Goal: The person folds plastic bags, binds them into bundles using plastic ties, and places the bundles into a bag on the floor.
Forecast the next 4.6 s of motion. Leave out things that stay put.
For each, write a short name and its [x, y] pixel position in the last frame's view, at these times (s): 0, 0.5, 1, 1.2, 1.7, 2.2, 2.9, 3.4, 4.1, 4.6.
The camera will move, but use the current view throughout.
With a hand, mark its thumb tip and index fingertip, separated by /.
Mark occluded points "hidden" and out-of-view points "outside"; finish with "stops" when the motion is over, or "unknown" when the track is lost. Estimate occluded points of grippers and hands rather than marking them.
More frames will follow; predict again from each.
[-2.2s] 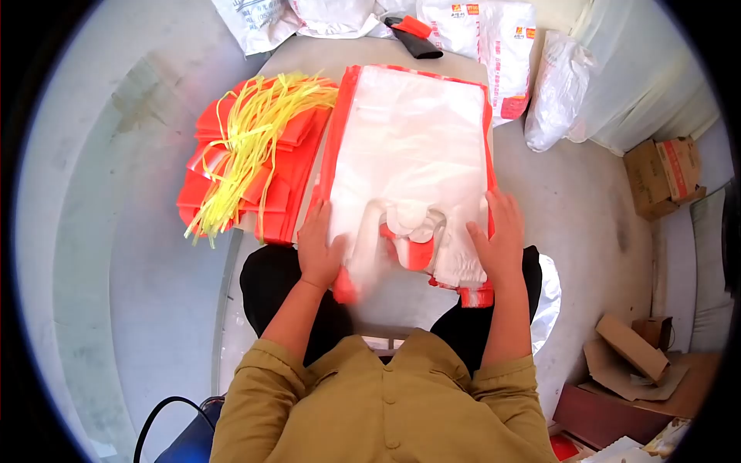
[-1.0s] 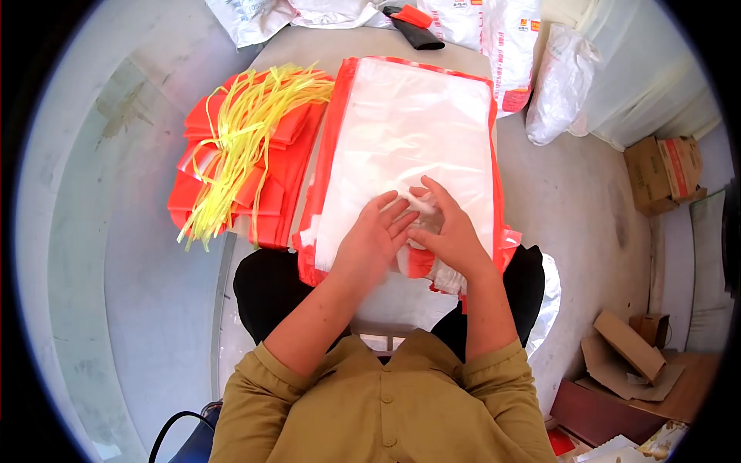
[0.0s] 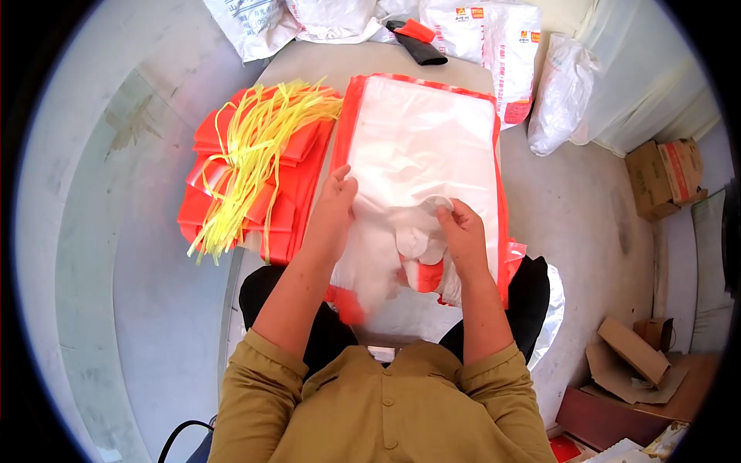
white plastic bag: [408, 194] [410, 202] [424, 209] [426, 208] [421, 206] [428, 210] [426, 208] [413, 201] [415, 188] [419, 190]
left hand: [354, 180]/[349, 168] [347, 258]/[342, 229] [398, 223]/[395, 197] [405, 221]/[404, 200] [404, 253]/[415, 231] [403, 236]/[406, 225] [401, 255]/[413, 244] [405, 260]/[410, 251] [411, 256]/[414, 234] [407, 241]/[414, 227]
right hand: [438, 208]/[431, 204] [433, 248]/[424, 237] [428, 263]/[424, 253] [432, 264]/[423, 253] [426, 259]/[423, 247] [487, 243]/[492, 219] [475, 291]/[474, 268] [454, 215]/[439, 209] [429, 221]/[418, 205] [442, 226]/[436, 206]

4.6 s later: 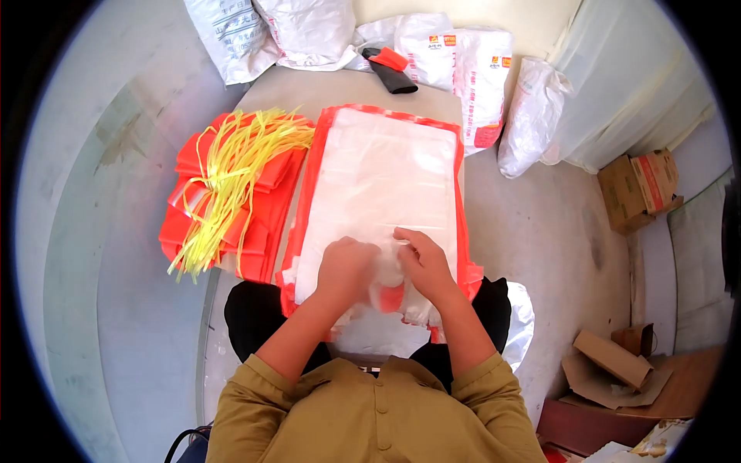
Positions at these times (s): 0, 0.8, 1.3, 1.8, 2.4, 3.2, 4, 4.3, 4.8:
white plastic bag: [380, 218] [391, 215] [392, 228] [380, 221] [387, 210] [395, 219] [397, 225] [397, 228] [394, 254]
left hand: [369, 265]/[375, 252] [360, 263]/[372, 246] [358, 269]/[367, 255] [332, 241]/[327, 248] [332, 229]/[326, 238] [331, 225]/[319, 235] [345, 256]/[356, 225] [342, 255]/[356, 231] [337, 281]/[358, 266]
right hand: [402, 251]/[396, 232] [403, 264]/[392, 245] [407, 268]/[399, 260] [400, 224]/[407, 228] [430, 223]/[436, 197] [445, 234]/[447, 223] [429, 250]/[414, 231] [427, 251]/[415, 236] [445, 279]/[438, 264]

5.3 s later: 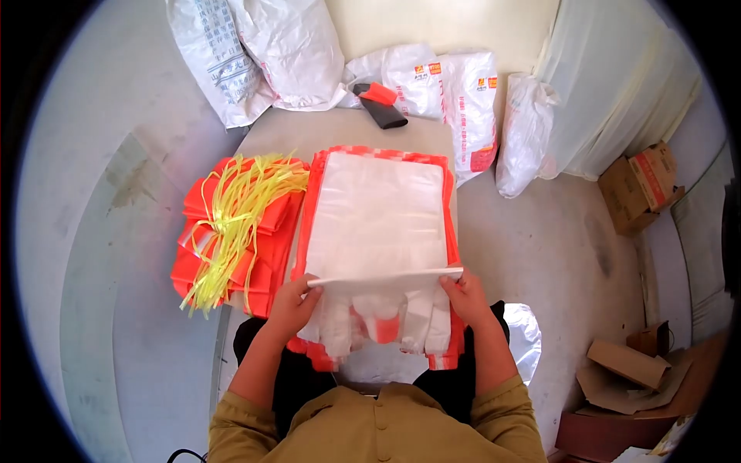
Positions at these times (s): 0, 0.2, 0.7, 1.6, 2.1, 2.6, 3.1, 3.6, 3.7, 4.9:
white plastic bag: [382, 275] [380, 262] [381, 258] [387, 274] [387, 274] [387, 274] [387, 274] [387, 274] [387, 274] [387, 255]
left hand: [319, 290]/[321, 287] [319, 264]/[315, 268] [322, 254]/[317, 264] [256, 301]/[253, 308] [257, 312]/[249, 309] unknown
right hand: [440, 280]/[439, 272] [439, 260]/[442, 257] [435, 245]/[446, 253] [471, 323]/[475, 318] [480, 337]/[485, 327] unknown

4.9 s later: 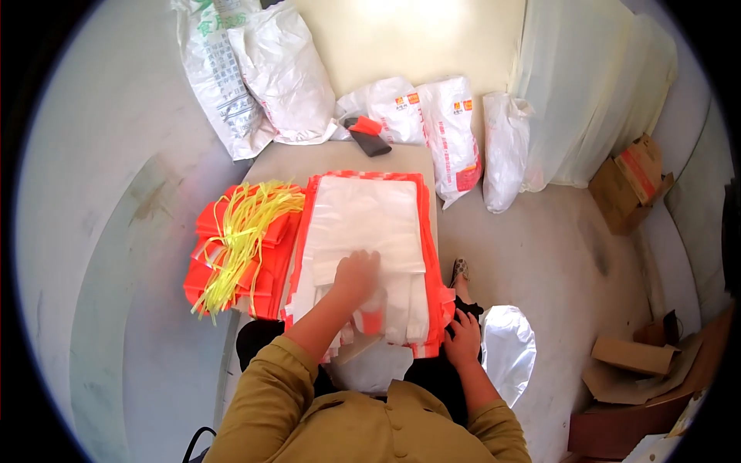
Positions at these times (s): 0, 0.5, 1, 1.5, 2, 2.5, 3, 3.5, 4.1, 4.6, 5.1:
white plastic bag: [368, 255] [378, 263] [383, 305] [384, 315] [375, 320] [389, 302] [390, 302] [390, 298] [393, 306] [401, 312] [377, 303]
left hand: [369, 273]/[370, 265] [360, 266]/[374, 261] [377, 318]/[371, 305] [378, 330]/[381, 316] [367, 333]/[373, 315] [383, 338]/[387, 330] [384, 341]/[388, 332] [384, 339]/[389, 328] [385, 350]/[385, 349] [274, 301]/[261, 294] [343, 281]/[368, 291]
right hand: [445, 331]/[449, 322] [457, 306]/[460, 287] [397, 325]/[413, 297] [392, 339]/[403, 305] [388, 316]/[395, 288] [394, 307]/[395, 282] [379, 297]/[377, 272] [408, 271]/[417, 249] [409, 308]/[429, 274] [416, 308]/[434, 276] [402, 291]/[400, 275]

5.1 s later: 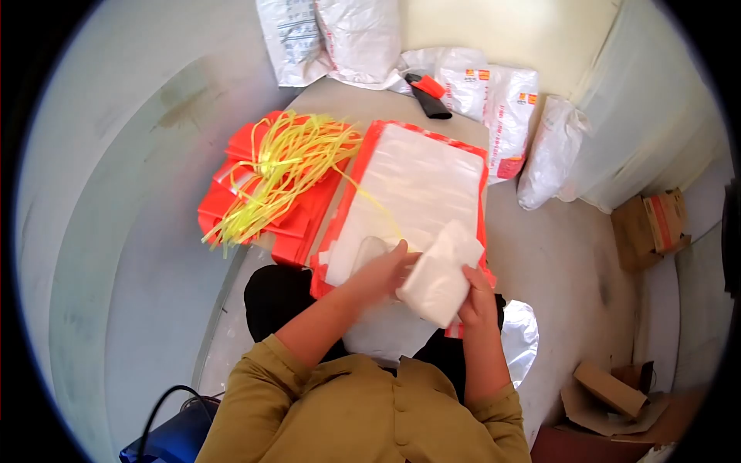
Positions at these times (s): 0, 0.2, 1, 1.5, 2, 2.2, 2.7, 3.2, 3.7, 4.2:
white plastic bag: [441, 274] [441, 270] [460, 245] [461, 240] [461, 240] [461, 240] [461, 240] [462, 246] stops
yellow plastic tie: [376, 206] [399, 208] [413, 211] [418, 216] [477, 244] [484, 246] [484, 240] [463, 240] stops
left hand: [402, 241]/[423, 257] [427, 247]/[439, 259] [442, 235]/[434, 213] [403, 222]/[411, 210] [411, 244]/[418, 238] [411, 250]/[419, 243] [436, 255]/[444, 250] [455, 244]/[464, 237] [457, 240]/[458, 236] [460, 242]/[464, 237]
right hand: [463, 267]/[457, 248] [452, 265]/[456, 247] [500, 269]/[500, 264] [482, 253]/[483, 246] [504, 254]/[505, 249] [511, 254]/[513, 248] [489, 247]/[489, 232] [476, 242]/[476, 230] [469, 248]/[468, 235] [467, 252]/[465, 249]

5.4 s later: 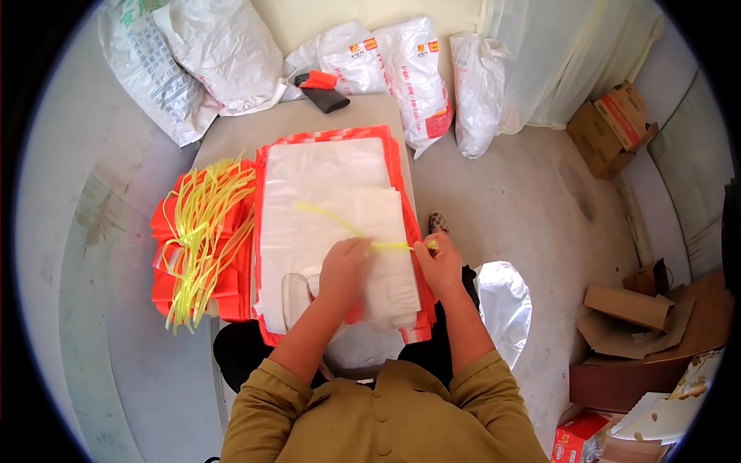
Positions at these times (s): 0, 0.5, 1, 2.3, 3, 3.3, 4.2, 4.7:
yellow plastic tie: [377, 244] [375, 243] [411, 249] [388, 246] [390, 247] [389, 248] [390, 250] [391, 255]
left hand: [371, 261]/[367, 241] [372, 261]/[369, 239] [393, 277]/[405, 256] [381, 256]/[380, 252] [381, 256]/[380, 252] [381, 256]/[380, 252] [381, 258]/[381, 253] [368, 249]/[371, 239]
right hand: [418, 244]/[423, 247] [389, 245]/[395, 250] [389, 247]/[388, 243] [394, 249]/[388, 241] [394, 254]/[392, 235] [392, 253]/[388, 233] [396, 259]/[386, 253] [410, 269]/[408, 259]

